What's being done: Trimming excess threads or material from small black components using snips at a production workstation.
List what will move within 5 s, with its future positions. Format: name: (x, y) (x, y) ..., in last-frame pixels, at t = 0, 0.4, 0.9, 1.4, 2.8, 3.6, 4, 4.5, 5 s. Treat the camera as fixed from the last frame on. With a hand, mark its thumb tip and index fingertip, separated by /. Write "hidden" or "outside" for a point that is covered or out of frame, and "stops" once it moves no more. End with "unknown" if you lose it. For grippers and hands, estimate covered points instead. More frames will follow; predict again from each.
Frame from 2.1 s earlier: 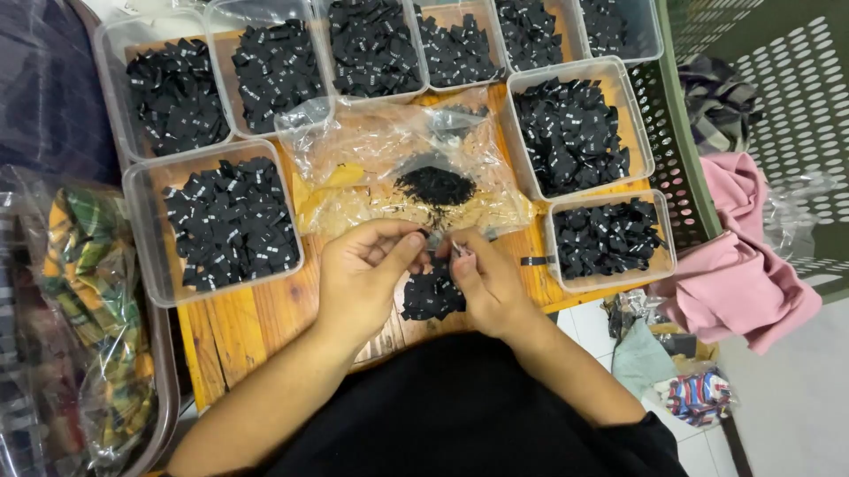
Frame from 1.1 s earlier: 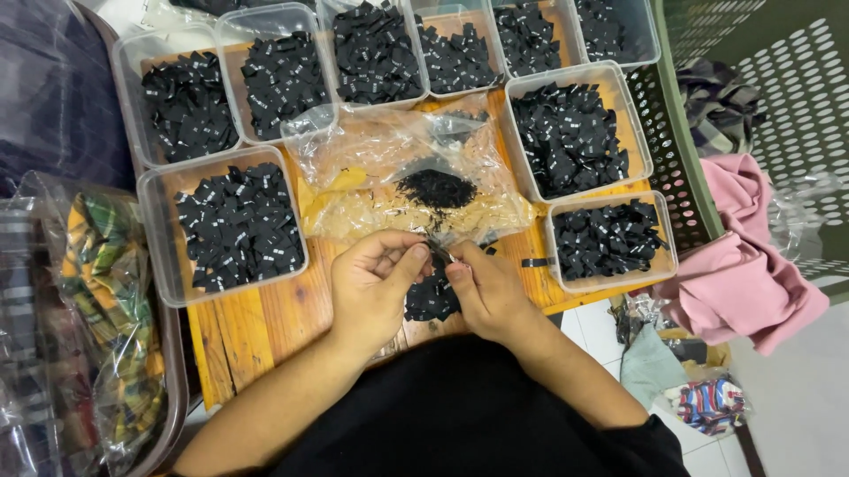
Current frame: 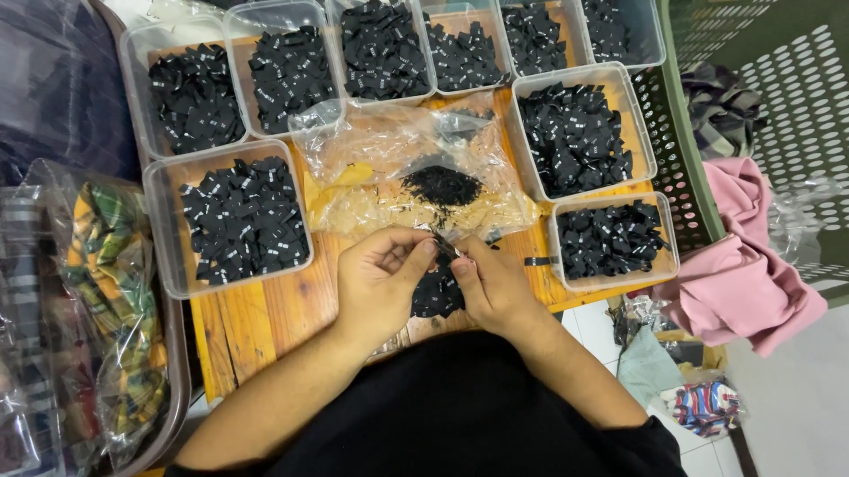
pink-handled thread snips: (451, 249) (449, 249) (480, 233) (489, 233) (581, 229) (491, 232) (486, 216) (482, 226) (486, 218)
small black fabric label: (438, 241) (436, 241) (412, 235) (278, 231) hidden hidden hidden hidden hidden
small black fabric label: (540, 261) (540, 261) (540, 261) hidden (517, 240) (449, 224) (436, 209) (445, 218) (452, 215)
left hand: (430, 242)/(430, 232) (430, 240)/(430, 232) (396, 231)/(413, 221) (289, 232)/(279, 221) (509, 256)/(511, 241) (445, 232)/(445, 219) (430, 215)/(430, 204) (442, 229)/(444, 218) (448, 224)/(448, 217)
right hand: (459, 258)/(452, 258) (456, 254)/(452, 261) (494, 237)/(474, 260) (501, 241)/(480, 262) (555, 234)/(550, 232) (456, 231)/(456, 227) (450, 216)/(447, 209) (449, 229)/(449, 225) (455, 223)/(453, 218)

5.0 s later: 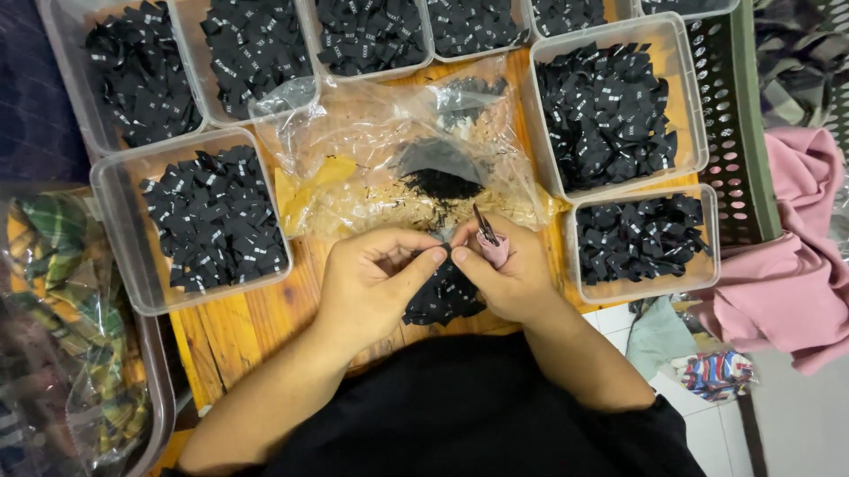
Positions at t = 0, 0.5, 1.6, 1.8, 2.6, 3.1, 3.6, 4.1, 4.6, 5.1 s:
pink-handled thread snips: (490, 240) (490, 233) (448, 251) (448, 252) (446, 246) (447, 233) (502, 231) (491, 224) (495, 238) (487, 243)
small black fabric label: (446, 246) (451, 249) (432, 242) (434, 242) (434, 236) (438, 226) (437, 240) stops
left hand: (441, 255)/(441, 245) (448, 255)/(449, 248) (430, 245)/(428, 234) (427, 247)/(425, 236) (432, 240)/(428, 234) (433, 231)/(431, 222) (448, 264)/(441, 229) (448, 268)/(443, 229) (432, 256)/(416, 203) (430, 255)/(419, 199)
right hand: (452, 245)/(450, 239) (456, 250)/(454, 246) (458, 257)/(447, 265) (460, 256)/(449, 266) (459, 248)/(452, 268) (463, 235)/(459, 259) (461, 233)/(461, 224) (458, 232)/(460, 234) (460, 246)/(453, 226) (452, 248)/(447, 239)

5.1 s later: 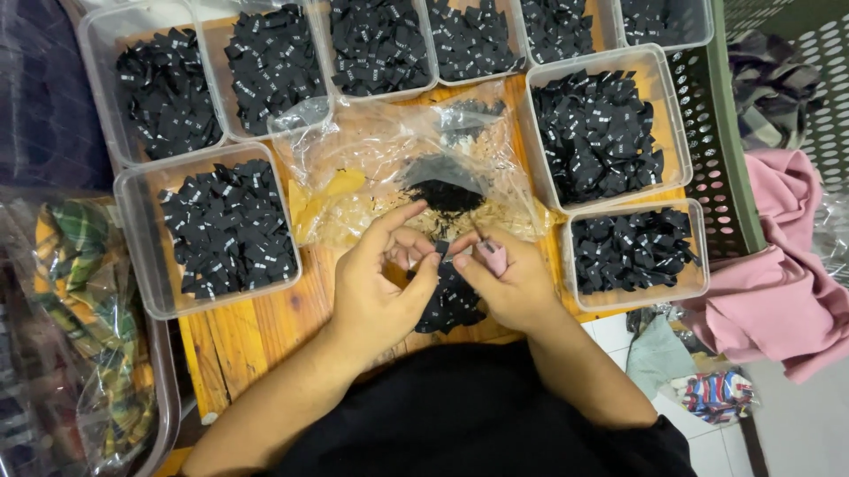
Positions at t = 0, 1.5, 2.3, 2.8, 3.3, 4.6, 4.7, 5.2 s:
pink-handled thread snips: (488, 249) (449, 260) (447, 261) (446, 258) (435, 245) (488, 247) (492, 250) (482, 251)
small black fabric label: (442, 248) (436, 247) (435, 249) (435, 247) (426, 237) (428, 233) (432, 234) (439, 239)
left hand: (435, 257)/(426, 205) (427, 252)/(429, 241) (426, 253)/(425, 245) (426, 250)/(428, 245) (419, 241)/(423, 239) (401, 240)/(425, 224) (417, 246)/(428, 225) (435, 253)/(439, 234)
right hand: (455, 254)/(450, 245) (459, 265)/(449, 270) (456, 266)/(449, 274) (455, 261)/(451, 275) (449, 253)/(448, 271) (458, 253)/(466, 240) (455, 254)/(461, 239) (446, 248)/(446, 231)

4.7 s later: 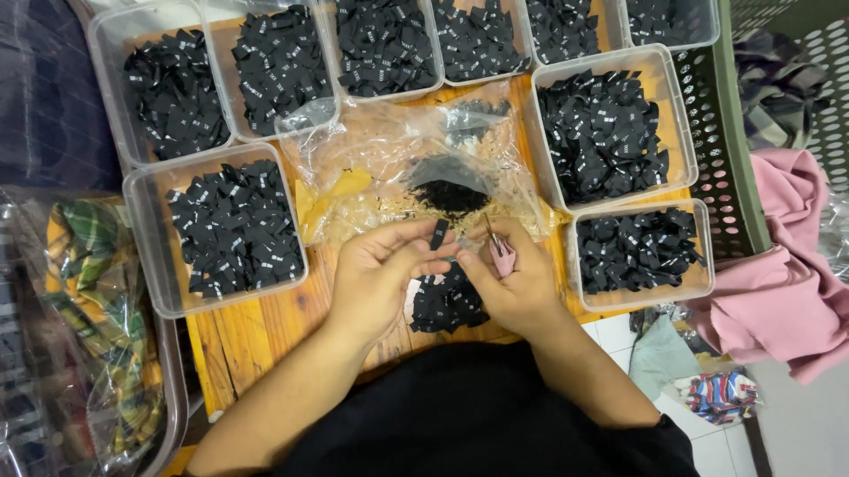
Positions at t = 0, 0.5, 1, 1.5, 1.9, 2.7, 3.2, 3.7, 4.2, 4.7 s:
small black fabric label: (439, 233) (446, 238) (450, 243) (447, 249) stops
left hand: (424, 245)/(435, 224) (442, 252)/(446, 233) (445, 252)/(445, 231) (442, 253)/(442, 245) (440, 250)/(454, 260) (445, 262)/(446, 247) (444, 257)/(443, 243) stops
right hand: (462, 253)/(468, 239) (454, 247)/(454, 230) (456, 246)/(456, 240) stops

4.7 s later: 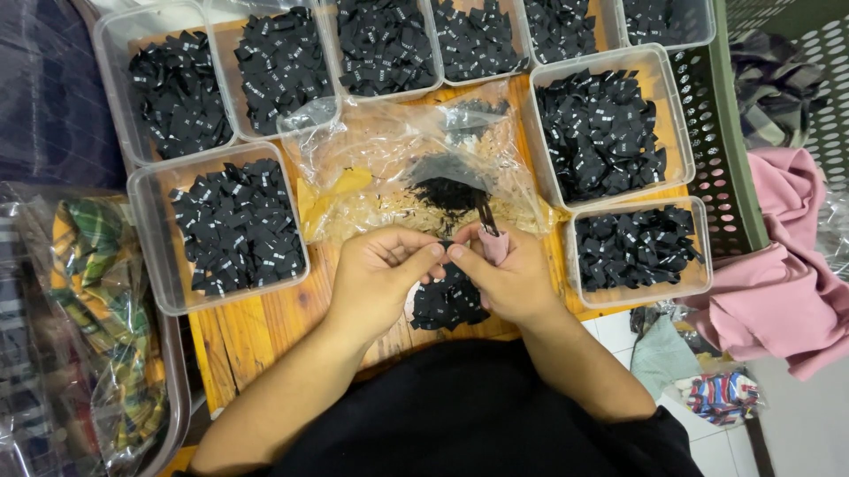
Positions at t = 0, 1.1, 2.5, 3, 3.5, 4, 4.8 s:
pink-handled thread snips: (491, 237) (499, 238) (505, 239) (517, 257) (523, 261) (533, 262) (530, 266)
small black fabric label: (446, 245) (450, 238) (456, 243) (433, 207) (375, 35) hidden hidden
left hand: (440, 249)/(442, 242) (445, 246)/(443, 238) (451, 249)/(447, 236) (432, 216)/(431, 207) (366, 42)/(366, 33) (402, 301)/(419, 288) (414, 284)/(416, 283)
right hand: (455, 250)/(456, 241) (460, 242)/(460, 238) (467, 243)/(465, 236) (480, 262)/(474, 248) (486, 269)/(482, 258) (495, 257)/(493, 239) (494, 263)/(488, 247)

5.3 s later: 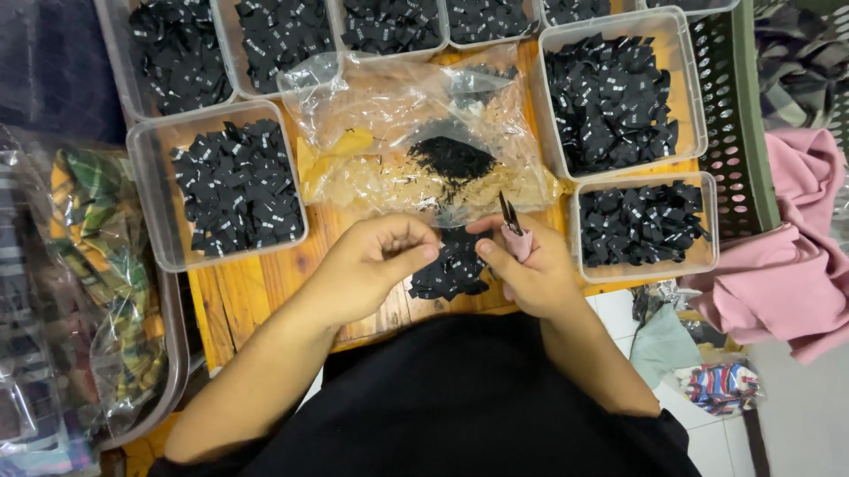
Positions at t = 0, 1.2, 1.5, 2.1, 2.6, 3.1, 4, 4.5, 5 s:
pink-handled thread snips: (515, 235) (496, 220) (465, 214) (460, 220) (459, 219) (457, 219) (455, 212) (454, 215) (481, 199)
small black fabric label: (439, 248) (450, 206) (450, 203) (449, 208) (448, 207) (446, 208) (444, 203) stops
left hand: (431, 251)/(441, 250) (445, 212)/(448, 200) (442, 209)/(445, 194) (443, 212)/(444, 199) (440, 211)/(442, 202) (438, 208)/(440, 201) (435, 204)/(437, 197) (437, 206)/(439, 200) (437, 203)/(444, 191)
right hand: (482, 245)/(472, 228) (493, 223)/(471, 221) (481, 226)/(462, 240) (477, 224)/(460, 234) (474, 225)/(462, 238) (472, 224)/(466, 242) (474, 213)/(462, 238) (468, 219)/(461, 239) (500, 204)/(477, 224)

